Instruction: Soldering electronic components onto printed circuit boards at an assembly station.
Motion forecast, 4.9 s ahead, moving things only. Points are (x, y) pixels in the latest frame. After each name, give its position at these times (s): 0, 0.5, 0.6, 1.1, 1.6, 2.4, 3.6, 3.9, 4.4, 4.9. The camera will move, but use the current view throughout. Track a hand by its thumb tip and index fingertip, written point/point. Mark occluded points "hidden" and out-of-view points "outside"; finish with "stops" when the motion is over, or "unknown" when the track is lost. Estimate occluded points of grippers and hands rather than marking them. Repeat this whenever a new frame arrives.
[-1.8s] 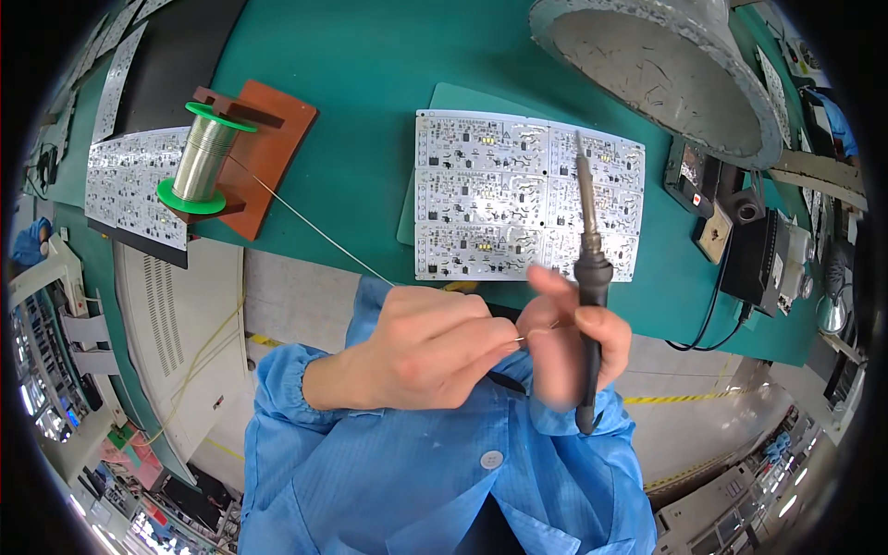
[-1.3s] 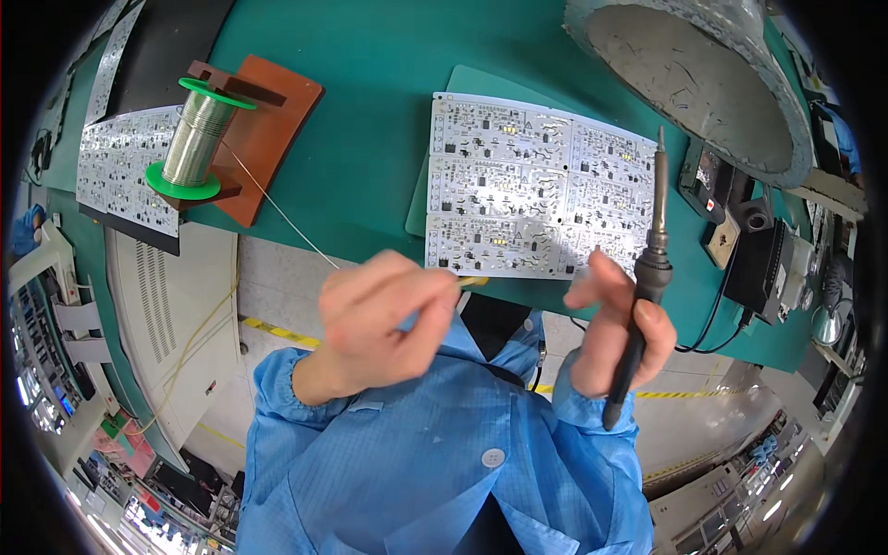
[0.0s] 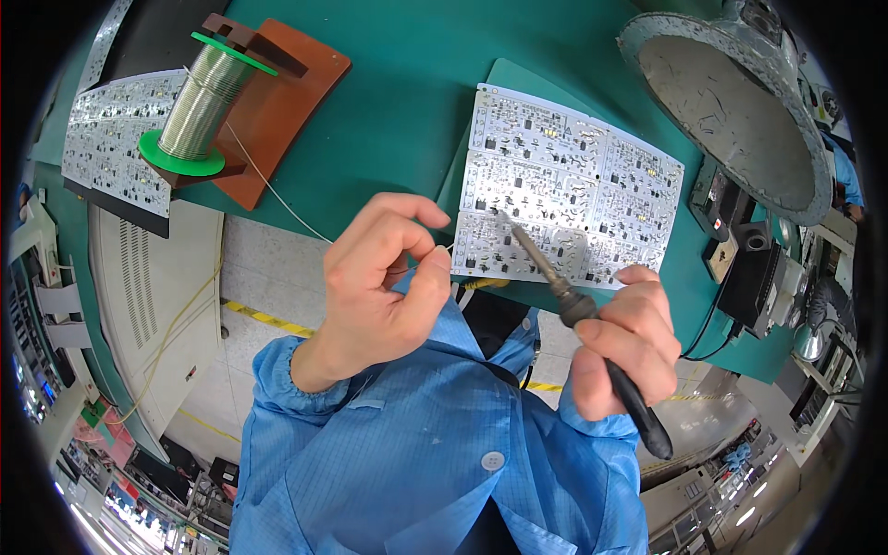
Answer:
soldering iron: (579, 311) (613, 319) (605, 314) (595, 314) (593, 272) (588, 247) (682, 264) (671, 267) stops
solder wire: (314, 232) (354, 226) (352, 227) (348, 225) (309, 187) (313, 188) (307, 179) (308, 180) (313, 172) (325, 167)
left hand: (435, 255)/(427, 261) (492, 259)/(493, 258) (488, 255)/(489, 256) (489, 254)/(488, 256) (452, 186)/(450, 185) (455, 188)/(454, 184) (426, 154)/(428, 148) (413, 153)/(415, 144) (405, 156)/(411, 149) (403, 160)/(408, 153)
right hand: (571, 345)/(582, 326) (612, 352)/(620, 327) (605, 349)/(614, 323) (592, 344)/(604, 321) (587, 310)/(604, 283) (585, 285)/(600, 259) (646, 281)/(679, 262) (621, 283)/(671, 268) stops

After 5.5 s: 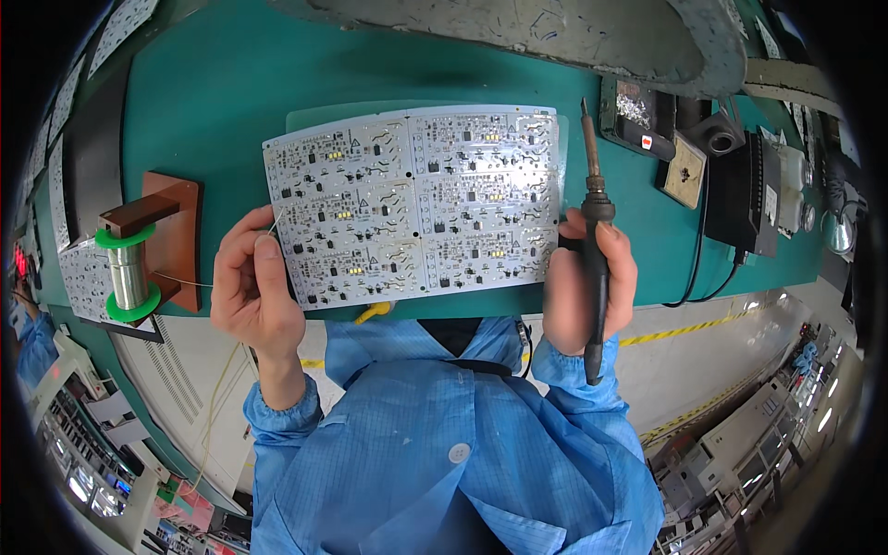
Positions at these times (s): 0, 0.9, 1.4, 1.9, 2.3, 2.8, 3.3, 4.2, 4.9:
soldering iron: (598, 222) (605, 219) (607, 220) (605, 219) (605, 219) (605, 215) (668, 236) (625, 282) (650, 258)
solder wire: (203, 284) (201, 288) (200, 287) (201, 286) (201, 288) (207, 290) (151, 347) stops
white circuit board panel: (415, 205) (414, 204) (415, 204) (414, 203) (415, 203) (419, 203) (400, 319) (408, 357) (467, 344)
left hand: (260, 244)/(266, 230) (262, 239)/(265, 226) (250, 238)/(251, 216) (247, 246)/(255, 210) (256, 237)/(253, 205) (286, 219)/(279, 194) (273, 339)/(188, 315) (284, 329)/(216, 304) (382, 348)/(275, 332)
right hand: (558, 254)/(594, 221) (576, 252)/(606, 216) (576, 252)/(606, 216) (573, 254)/(608, 216) (573, 253)/(606, 216) (565, 249)/(608, 211) (610, 329)/(673, 252) (513, 320)/(572, 309) (591, 304)/(610, 276)

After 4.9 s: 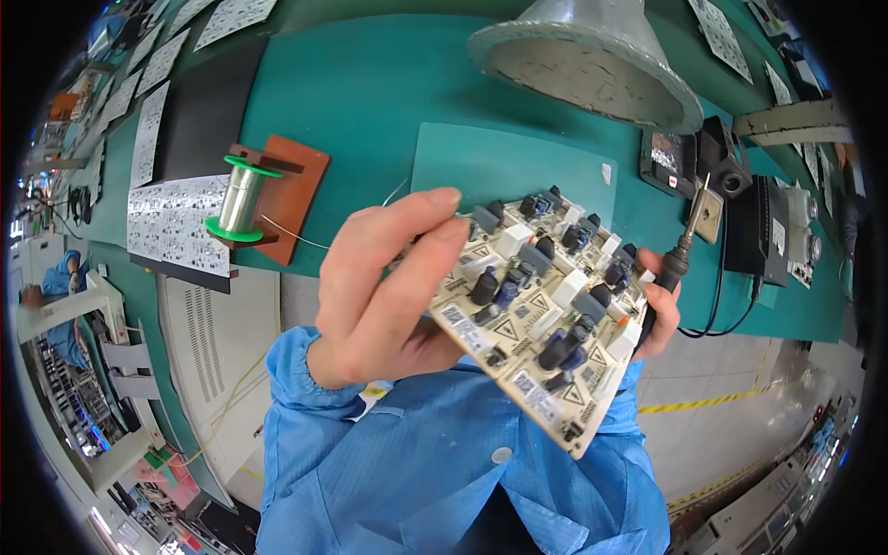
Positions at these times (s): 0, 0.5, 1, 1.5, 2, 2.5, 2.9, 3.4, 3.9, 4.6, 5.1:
soldering iron: (674, 265) (678, 257) (674, 251) (669, 248) (664, 248) (667, 255) (662, 253) (640, 246) (648, 288) (632, 257) (728, 232)
white circuit board panel: (541, 305) (536, 287) (522, 261) (505, 258) (492, 256) (501, 266) (484, 266) (459, 258) (310, 261) outside outside
left hand: (494, 273)/(451, 214) (473, 246)/(443, 183) (437, 223)/(412, 166) (429, 222)/(395, 170) (433, 229)/(380, 170) (436, 236)/(386, 177) (397, 226)/(368, 177) (369, 232)/(347, 185) (192, 300)/(153, 288) outside outside
right hand: (630, 303)/(645, 281) (603, 282)/(651, 272) (605, 271)/(644, 261) (594, 267)/(635, 265) (589, 269)/(628, 267) (602, 285)/(636, 270) (576, 270)/(625, 271) (557, 274)/(602, 270) (545, 315)/(615, 311) (583, 285)/(615, 272) (697, 261)/(721, 240)

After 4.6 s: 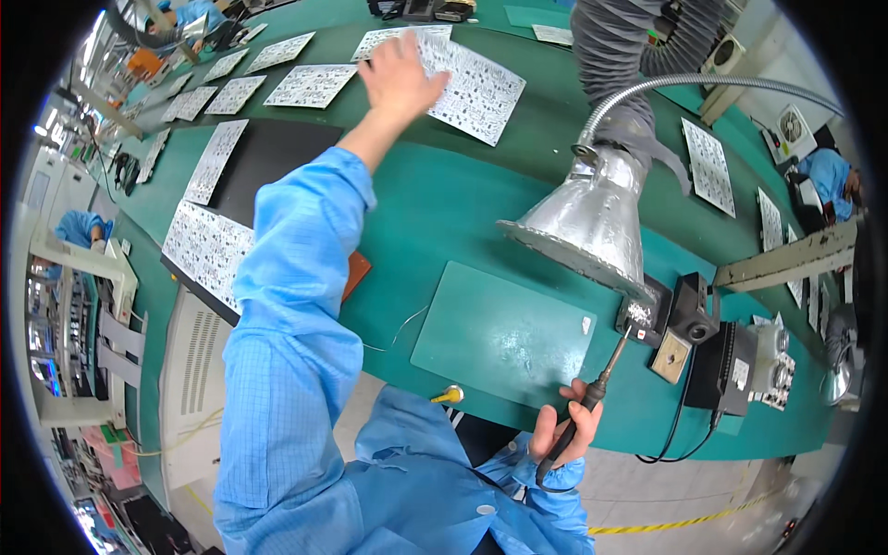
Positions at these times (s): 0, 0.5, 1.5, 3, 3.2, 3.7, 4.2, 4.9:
soldering iron: (594, 393) (678, 376) hidden (733, 462) (726, 478) (611, 471) (629, 425) (533, 385)
solder wire: (386, 348) (386, 348) (386, 348) (386, 348) (386, 348) (386, 348) (386, 348) (344, 349)
white circuit board panel: (461, 86) (441, 95) (433, 100) (421, 104) stops
white circuit board panel: (708, 166) (708, 166) (703, 149) (621, 439) (599, 412) (564, 378) (520, 350) (496, 342)
left hand: (447, 71)/(406, 39) (477, 124)/(450, 99) (496, 133)/(457, 102) (618, 455)/(614, 416) (572, 407)/(560, 377) (471, 374)/(487, 354) (424, 317)/(408, 291) (416, 377)/(413, 379)
right hand: (549, 410)/(576, 403) (646, 399)/(670, 383) (692, 185)/(706, 160) (684, 481)/(728, 467) (663, 500)/(726, 487) (553, 461)/(623, 452) (565, 450)/(574, 441) (505, 406)/(507, 396)

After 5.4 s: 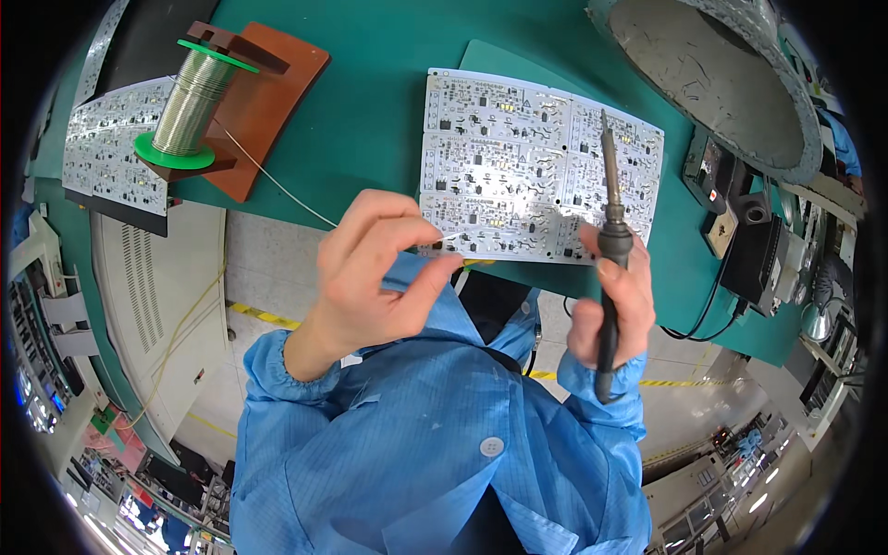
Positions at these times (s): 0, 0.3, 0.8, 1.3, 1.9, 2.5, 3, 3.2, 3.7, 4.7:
soldering iron: (613, 246) (582, 229) (586, 226) (596, 276) (560, 290) (619, 285) (722, 259) (690, 245) (696, 271) (673, 272)
solder wire: (318, 215) (327, 219) (328, 216) (319, 214) (316, 210) (261, 198) (252, 179) (256, 181) (246, 197) (281, 240)
left hand: (447, 256)/(431, 237) (477, 260)/(454, 238) (460, 256)/(457, 240) (456, 236)/(461, 232) (464, 229)/(471, 217) (428, 193)/(427, 188) (399, 161)/(399, 158) (396, 165)/(395, 162) (415, 187)/(407, 187) (445, 288)/(446, 292)
right hand: (558, 300)/(591, 261) (536, 253)/(552, 236) (537, 249)/(556, 237) (569, 329)/(582, 302) (557, 312)/(557, 306) (615, 310)/(618, 295) (697, 289)/(718, 265) (681, 246)/(697, 225) (689, 304)/(702, 272) (605, 313)/(675, 300)

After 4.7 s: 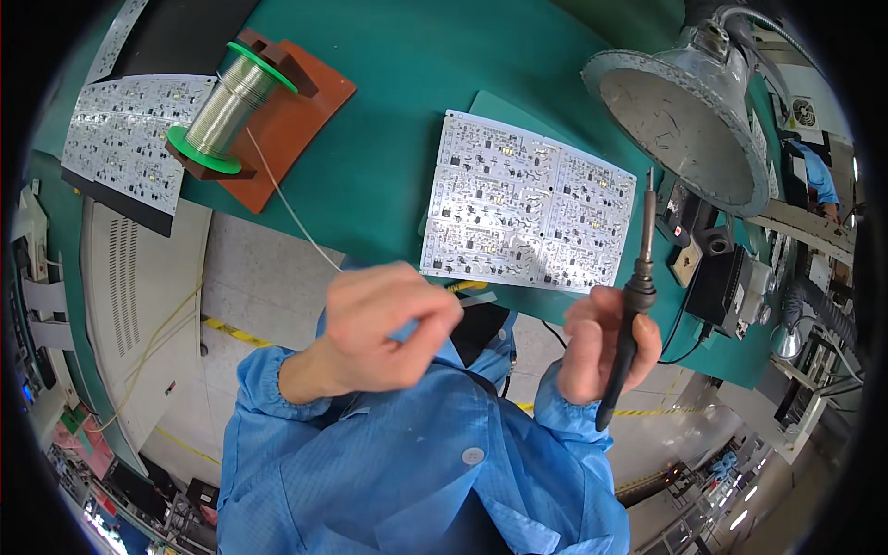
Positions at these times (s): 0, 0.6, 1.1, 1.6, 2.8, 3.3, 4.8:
soldering iron: (640, 294) (521, 322) (531, 321) (514, 312) (690, 306) (666, 282) (646, 283)
solder wire: (319, 250) (294, 231) (302, 236) (305, 238) (293, 222) hidden hidden
left hand: (444, 308)/(446, 310) (415, 253)/(405, 255) (420, 253)/(410, 255) (426, 248)/(418, 253) (406, 239)/(399, 244) (389, 201)/(388, 196) (342, 103)/(334, 103)
right hand: (581, 331)/(642, 317) (514, 355)/(515, 337) (524, 350)/(519, 336) (511, 345)/(502, 327) (676, 338)/(689, 311) (654, 278)/(671, 261) (645, 265)/(672, 259)

